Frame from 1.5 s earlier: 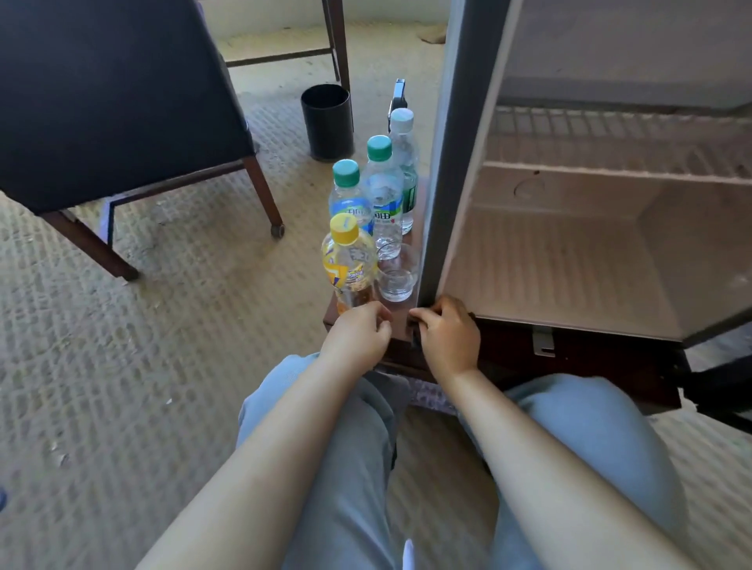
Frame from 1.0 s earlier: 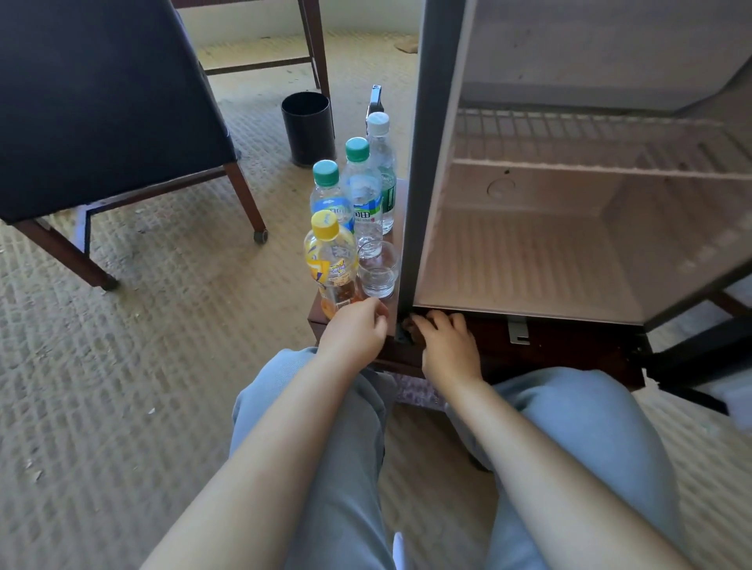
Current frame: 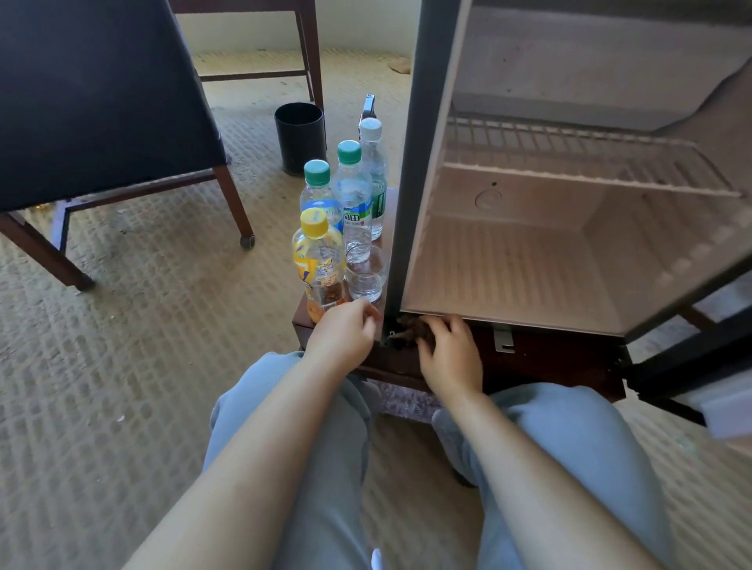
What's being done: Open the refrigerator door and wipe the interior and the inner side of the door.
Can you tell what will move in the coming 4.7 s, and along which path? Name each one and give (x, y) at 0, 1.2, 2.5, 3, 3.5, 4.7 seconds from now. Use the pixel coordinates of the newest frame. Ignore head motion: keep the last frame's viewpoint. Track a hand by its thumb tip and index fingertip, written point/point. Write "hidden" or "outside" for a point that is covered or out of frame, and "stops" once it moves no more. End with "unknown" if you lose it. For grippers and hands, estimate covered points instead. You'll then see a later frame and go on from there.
dark brown cloth: (415, 331) (426, 330) (611, 337) (598, 332) (620, 326) outside
left hand: (370, 312)/(377, 312) (413, 323)/(418, 317) (581, 317)/(590, 321) (588, 301)/(604, 305) (594, 310)/(607, 315) (712, 180)/(689, 179)
right hand: (422, 338)/(422, 316) (439, 340)/(439, 319) (606, 336)/(635, 323) (611, 323)/(615, 305) (613, 308)/(687, 329) (713, 211)/outside

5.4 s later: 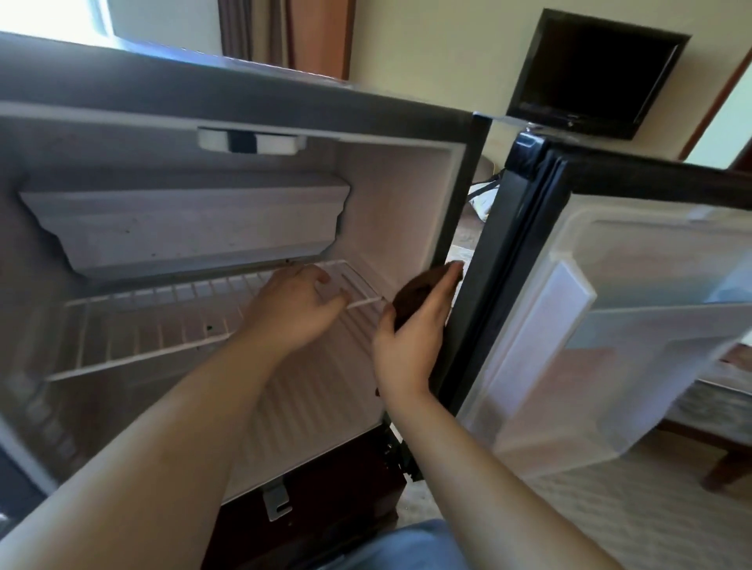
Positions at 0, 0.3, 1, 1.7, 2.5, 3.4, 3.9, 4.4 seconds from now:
dark brown cloth: (417, 296) (440, 197) (356, 345) (391, 348) (344, 368) (372, 340) (336, 315) (368, 348)
left hand: (348, 290)/(329, 275) (345, 289)/(328, 274) (344, 291)/(327, 263) (333, 375)/(346, 348) (354, 363)/(354, 354) (365, 361)/(371, 324) (333, 328)/(336, 315) (356, 359)/(363, 324)
right hand: (390, 304)/(459, 262) (422, 228)/(483, 156) (386, 308)/(378, 267) (402, 372)/(393, 323) (357, 374)/(353, 346) (380, 385)/(364, 372) (385, 387)/(367, 373) (395, 396)/(377, 382)

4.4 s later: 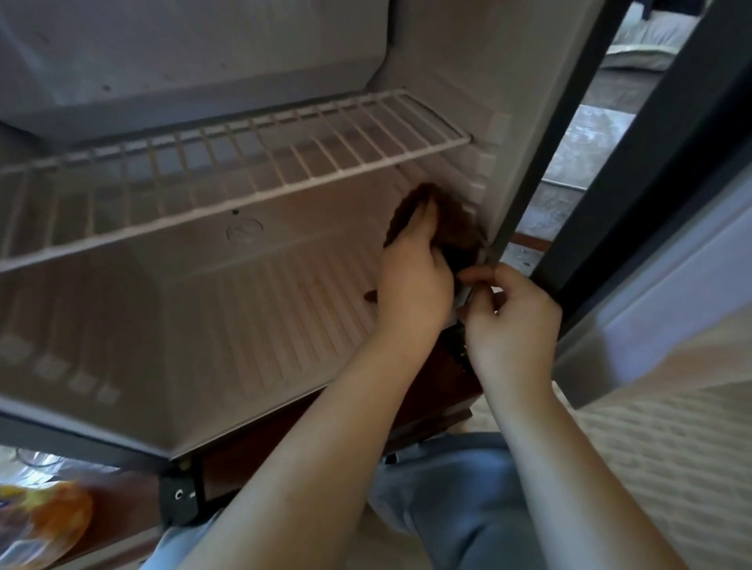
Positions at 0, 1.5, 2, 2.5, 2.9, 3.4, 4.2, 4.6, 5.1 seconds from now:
dark brown cloth: (442, 226) (285, 324) (101, 285) (84, 292) (107, 326) (6, 135) (192, 241) (231, 245) (238, 220)
left hand: (426, 242)/(433, 192) (248, 318)/(242, 292) (188, 427)/(202, 406) (31, 438)/(26, 499) (18, 370)/outside outside outside (3, 187)/(22, 159) (94, 151)/(104, 153)
right hand: (483, 290)/(457, 272) (277, 306)/(267, 282) (68, 283)/(75, 241) (82, 293)/(74, 249) (95, 337)/(82, 302) (26, 177)/outside (21, 184)/(13, 140) (193, 69)/(166, 36) (156, 168)/(152, 135)

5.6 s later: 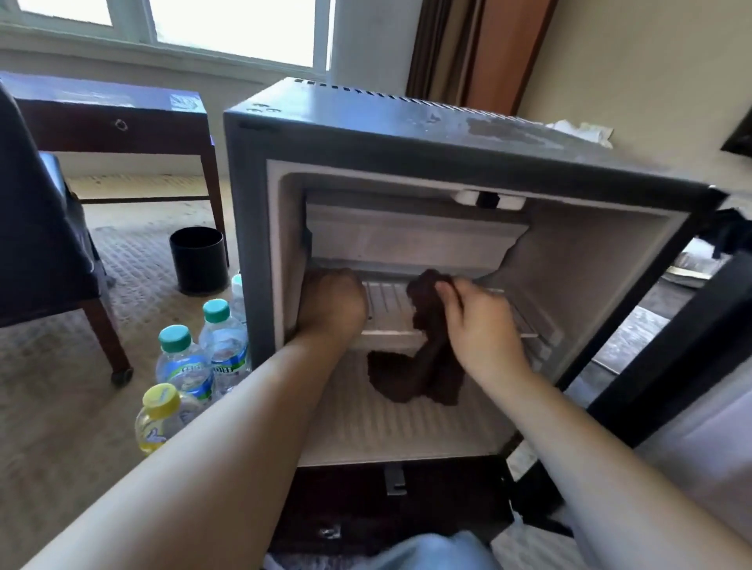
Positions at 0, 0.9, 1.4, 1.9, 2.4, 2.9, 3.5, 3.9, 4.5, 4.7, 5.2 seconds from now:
dark brown cloth: (425, 350) (427, 345) (469, 300) (452, 311) (441, 285) (473, 299) (464, 298) (474, 320) (475, 319) (471, 318) (449, 314)
left hand: (350, 280)/(346, 291) (352, 277)/(345, 287) (344, 284)/(341, 288) (346, 282)/(343, 287) (352, 282)/(346, 290) (431, 282)/(419, 271) (428, 282)/(414, 288) (435, 285)/(413, 287) (392, 286)/(374, 304) (363, 282)/(353, 302) (368, 288)/(355, 296)
right hand: (444, 278)/(444, 291) (432, 312)/(430, 313) (491, 237)/(487, 252) (456, 321)/(453, 298) (448, 283)/(436, 274) (491, 308)/(482, 288) (473, 305)/(464, 287) (481, 303)/(472, 286) (481, 312)/(482, 304) (399, 319)/(399, 317) (462, 316)/(464, 299)

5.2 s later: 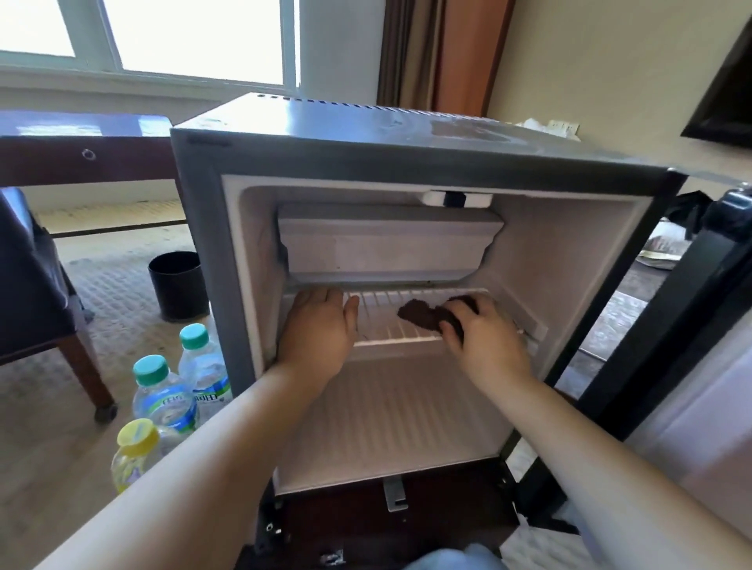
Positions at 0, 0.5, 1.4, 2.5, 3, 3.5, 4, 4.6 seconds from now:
dark brown cloth: (432, 315) (380, 305) (391, 317) (459, 239) (443, 258) (413, 238) (396, 275) (457, 244)
right hand: (445, 315)/(446, 298) (393, 311)/(376, 298) (396, 316)/(376, 298) (477, 239)/(478, 222) (458, 255)/(452, 243) (428, 243)/(428, 229) (409, 273)/(406, 263) (473, 245)/(469, 233)

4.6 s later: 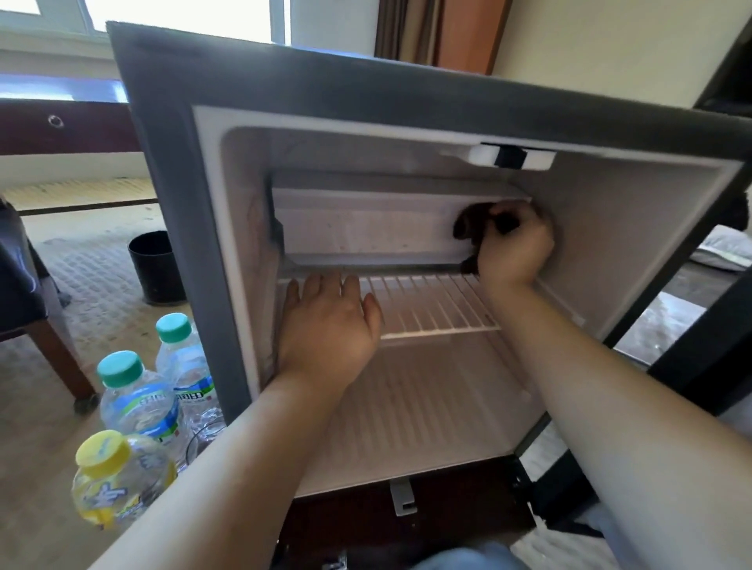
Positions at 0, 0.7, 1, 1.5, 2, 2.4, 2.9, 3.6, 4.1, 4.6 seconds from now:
dark brown cloth: (477, 226) (463, 226) (295, 233) (393, 266) (480, 251) (479, 386) outside outside outside outside
left hand: (360, 300)/(341, 299) (361, 344)/(327, 319) (351, 350)/(327, 323) (356, 354)/(329, 326) (359, 347)/(332, 317) (393, 394)/(379, 331) (336, 452)/(330, 426) outside/(415, 458) outside/(446, 445) outside
right hand: (496, 227)/(492, 213) (480, 223)/(481, 215) (311, 227)/(309, 218) (410, 259)/(404, 256) (508, 240)/(501, 229) (487, 364)/(488, 365) (506, 533)/outside (582, 512)/(609, 552) (578, 497)/(638, 568) (662, 464)/(692, 511)

